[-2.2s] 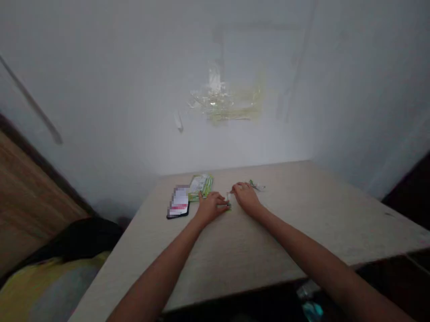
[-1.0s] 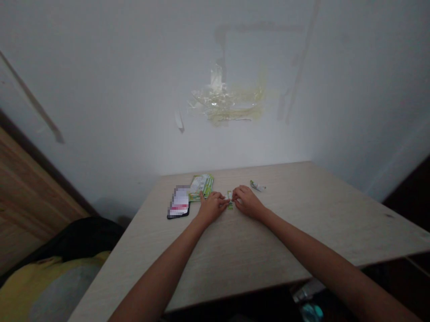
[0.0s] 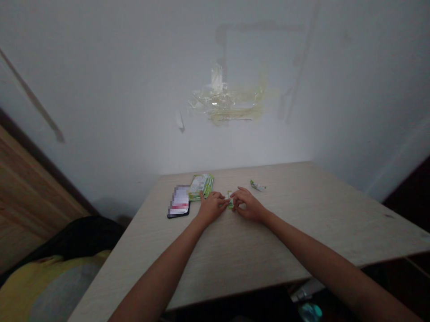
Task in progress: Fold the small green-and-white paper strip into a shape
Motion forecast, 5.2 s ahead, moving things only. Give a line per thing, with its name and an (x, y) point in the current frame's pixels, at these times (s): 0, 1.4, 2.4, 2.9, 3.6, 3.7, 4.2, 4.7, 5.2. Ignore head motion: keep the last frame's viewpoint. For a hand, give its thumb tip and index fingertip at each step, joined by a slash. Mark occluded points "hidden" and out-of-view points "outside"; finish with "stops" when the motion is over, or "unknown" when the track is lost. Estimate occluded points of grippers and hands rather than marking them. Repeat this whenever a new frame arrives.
right hand: (237, 208)/(235, 210) (235, 193)/(234, 192) (237, 198)/(233, 192) (238, 199)/(234, 195) (235, 200)/(232, 196) (235, 200)/(233, 196) (234, 201)/(231, 199) (234, 197)/(233, 195) (235, 196)/(235, 186)

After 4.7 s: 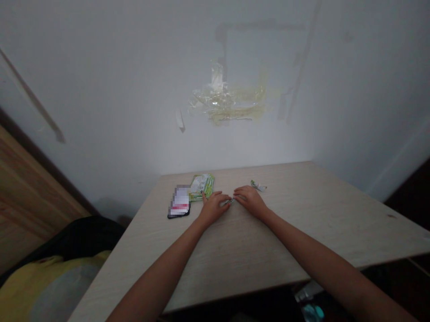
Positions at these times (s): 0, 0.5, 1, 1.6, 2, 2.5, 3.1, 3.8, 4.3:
right hand: (234, 197)/(233, 195) (235, 196)/(235, 187) (233, 199)/(233, 197) (234, 198)/(233, 194) (237, 196)/(234, 193) (236, 198)/(233, 197) (236, 202)/(232, 203) stops

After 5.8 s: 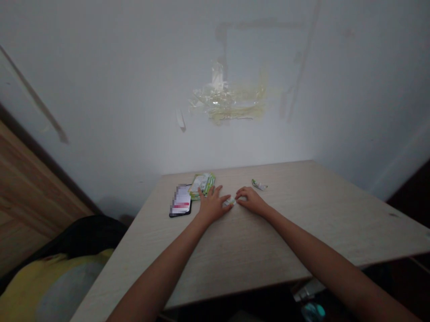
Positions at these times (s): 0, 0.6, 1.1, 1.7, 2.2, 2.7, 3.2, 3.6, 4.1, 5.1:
left hand: (233, 205)/(231, 197) (232, 204)/(229, 195) (231, 205)/(228, 195) (229, 202)/(226, 200) (228, 199)/(227, 197) (227, 202)/(225, 199) (227, 202)/(227, 202) stops

